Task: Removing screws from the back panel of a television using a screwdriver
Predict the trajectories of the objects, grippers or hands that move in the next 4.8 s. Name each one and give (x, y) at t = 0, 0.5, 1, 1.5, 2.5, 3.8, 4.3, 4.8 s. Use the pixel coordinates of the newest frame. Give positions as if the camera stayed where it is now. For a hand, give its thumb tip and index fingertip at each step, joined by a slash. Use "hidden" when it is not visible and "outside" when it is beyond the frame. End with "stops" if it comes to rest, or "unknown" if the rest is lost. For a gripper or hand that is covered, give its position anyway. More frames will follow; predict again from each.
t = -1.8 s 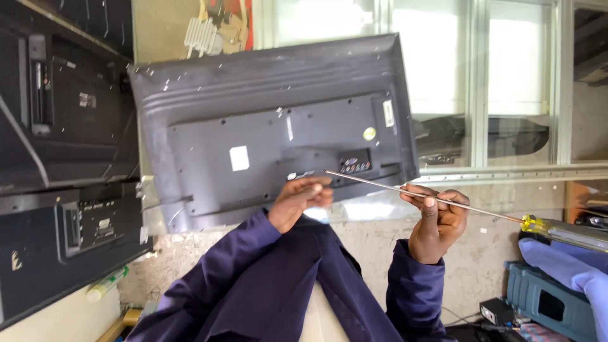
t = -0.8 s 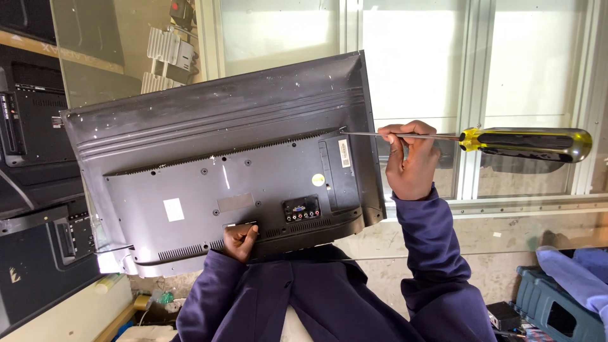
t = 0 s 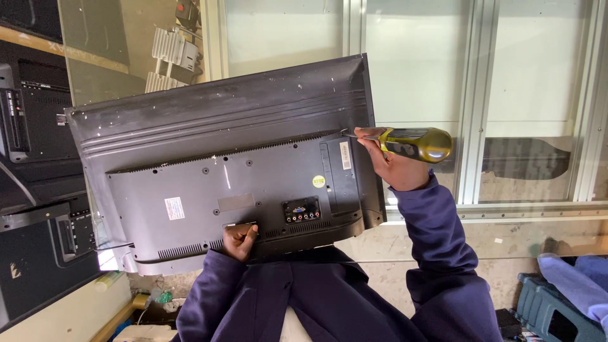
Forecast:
long screwdriver with yellow and black handle: (394, 142) (387, 153) (409, 131) (429, 148) (411, 146) (450, 173) (410, 176) (423, 88)
right hand: (358, 141)/(362, 139) (357, 142)/(358, 141) (363, 134)/(361, 129) (376, 155)/(404, 95) (417, 162)/(429, 132) (426, 167)/(449, 152) (454, 166)/(447, 144) (454, 148)/(450, 152)

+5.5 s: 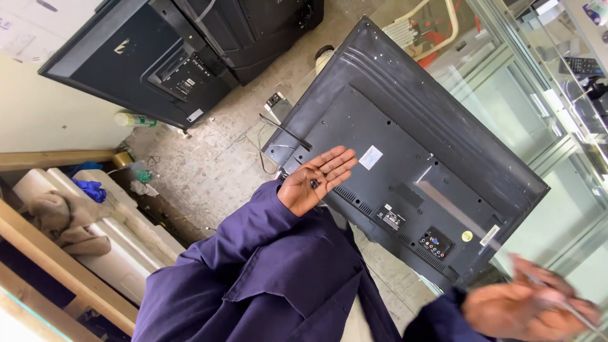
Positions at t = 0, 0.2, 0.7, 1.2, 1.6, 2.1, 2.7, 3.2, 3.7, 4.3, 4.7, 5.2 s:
long screwdriver with yellow and black handle: (518, 260) (467, 262) (442, 237) (435, 228) (432, 211) (397, 182) (338, 175) (309, 183) (308, 187) (290, 185) (284, 177) (255, 158)
handful of small black screws: (314, 183) (303, 180) (275, 175) hidden hidden hidden hidden hidden hidden hidden hidden hidden
left hand: (323, 177)/(344, 150) (316, 179)/(338, 146) (289, 173)/(313, 142) (286, 165)/(291, 161) (280, 163)/(286, 160) (264, 152)/(273, 145) (275, 160)/(273, 146) (275, 159)/(273, 148) (271, 160)/(272, 145) (273, 160)/(279, 155) (275, 161)/(280, 157) (274, 156)/(279, 155)
right hand: (553, 292)/(582, 293) (455, 252)/(473, 258) (405, 214)/(421, 219) (395, 206)/(412, 210) (394, 196)/(406, 194) (348, 166)/(357, 169) (299, 157)/(303, 158) (277, 163)/(277, 161) (297, 205)/(316, 192) (263, 163)/(269, 165) (257, 162)/(257, 154) (280, 208)/(253, 137)

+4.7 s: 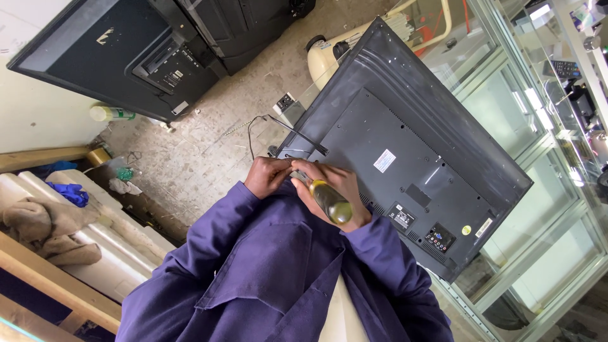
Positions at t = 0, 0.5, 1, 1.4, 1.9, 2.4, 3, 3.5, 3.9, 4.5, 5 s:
long screwdriver with yellow and black handle: (321, 192) (324, 188) (332, 196) (324, 190) (330, 182) (333, 167) (469, 241) (472, 240) (481, 240) (479, 240) (469, 225)
handful of small black screws: hidden hidden hidden hidden (222, 146) (239, 150) (290, 160) (298, 166) hidden hidden hidden
left hand: (298, 169)/(301, 165) (299, 165)/(302, 163) (304, 167)/(307, 164) (271, 144)/(276, 144) (224, 137)/(226, 121) (249, 143)/(251, 108) (291, 172)/(312, 123) (301, 179)/(325, 132) (316, 162)/(328, 158) (317, 166)/(319, 162) (311, 162)/(313, 157)
right hand: (293, 176)/(293, 169) (361, 242)/(314, 164) (329, 234)/(313, 202) (319, 225)/(325, 187) (351, 228)/(331, 187) (308, 160)/(301, 160) (416, 218)/(432, 222) (423, 216)/(438, 218) (437, 216)/(449, 219) (436, 217)/(449, 220) (421, 203)/(427, 209)

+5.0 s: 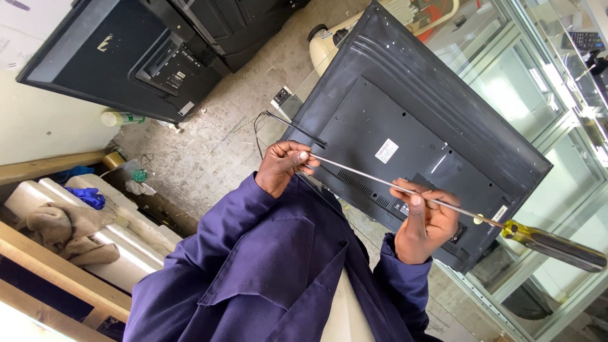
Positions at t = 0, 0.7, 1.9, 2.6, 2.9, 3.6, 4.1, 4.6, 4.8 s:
long screwdriver with yellow and black handle: (470, 215) (420, 195) (368, 206) (371, 189) (376, 191) (383, 201) (382, 193) stops
left hand: (307, 156)/(310, 151) (279, 138)/(279, 156) (333, 178)/(329, 164) (338, 168)/(339, 165) (338, 167)/(342, 166) (298, 151)/(301, 144) (288, 164)/(289, 145) stops
right hand: (419, 194)/(426, 199) (369, 174)/(376, 179) (332, 169)/(351, 190) (331, 183)/(344, 160) (393, 222)/(375, 177) (390, 243)/(408, 208) (442, 255)/(414, 212) (426, 256)/(379, 245) (408, 248)/(391, 208)

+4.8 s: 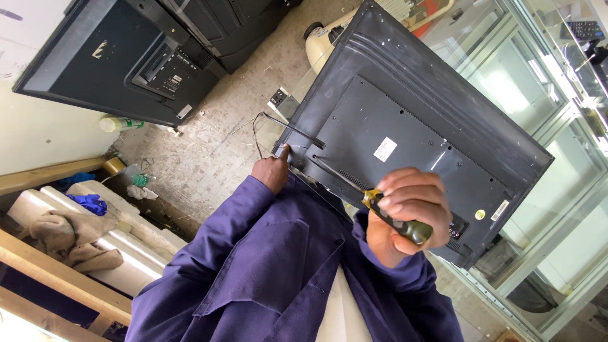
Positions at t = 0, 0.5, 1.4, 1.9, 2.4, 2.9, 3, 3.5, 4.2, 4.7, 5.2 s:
long screwdriver with yellow and black handle: (372, 199) (371, 200) (495, 224) (491, 237) (496, 241) (496, 242) (495, 238) (533, 199) (496, 73) (464, 67) (449, 59)
handful of small black screws: hidden hidden (287, 163) (299, 172) hidden hidden hidden hidden hidden hidden hidden
left hand: (283, 165)/(287, 148) (284, 164)/(287, 147) (281, 142)/(313, 123) (291, 148)/(329, 131) (315, 160)/(331, 151) (322, 163)/(327, 158) (323, 161)/(328, 156) (336, 151)/(342, 158) (345, 159)/(333, 170) (346, 157)/(335, 169) (389, 82)/(383, 65)
right hand: (404, 256)/(387, 214) (403, 256)/(378, 221) (434, 198)/(437, 196) (442, 215)/(453, 219) (449, 217)/(458, 222) (441, 214)/(449, 220) (439, 210)/(446, 217) (475, 169)/(486, 174) (432, 67)/(443, 64) (409, 57)/(418, 73) (405, 55)/(410, 63)

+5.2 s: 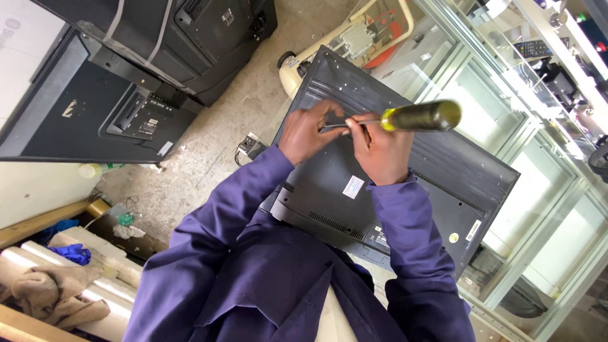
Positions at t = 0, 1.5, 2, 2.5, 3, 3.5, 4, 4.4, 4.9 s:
long screwdriver with yellow and black handle: (389, 120) (405, 135) (395, 136) (405, 120) (488, 254) (485, 300) (452, 259) (442, 251) (527, 286)
left hand: (344, 132)/(337, 117) (297, 141)/(305, 137) (283, 172)/(290, 162) (285, 179)/(287, 179) (291, 201)/(294, 194) (299, 212)/(302, 204) (301, 218)/(301, 208) (309, 219)/(308, 197) (339, 205)/(334, 218)
right hand: (349, 116)/(356, 124) (468, 168)/(425, 135) (441, 149)/(413, 127) (383, 119)/(381, 118) (435, 228)/(455, 234) (434, 274)/(452, 282) (424, 249)/(436, 253) (421, 243)/(432, 246) (485, 250)/(501, 260)

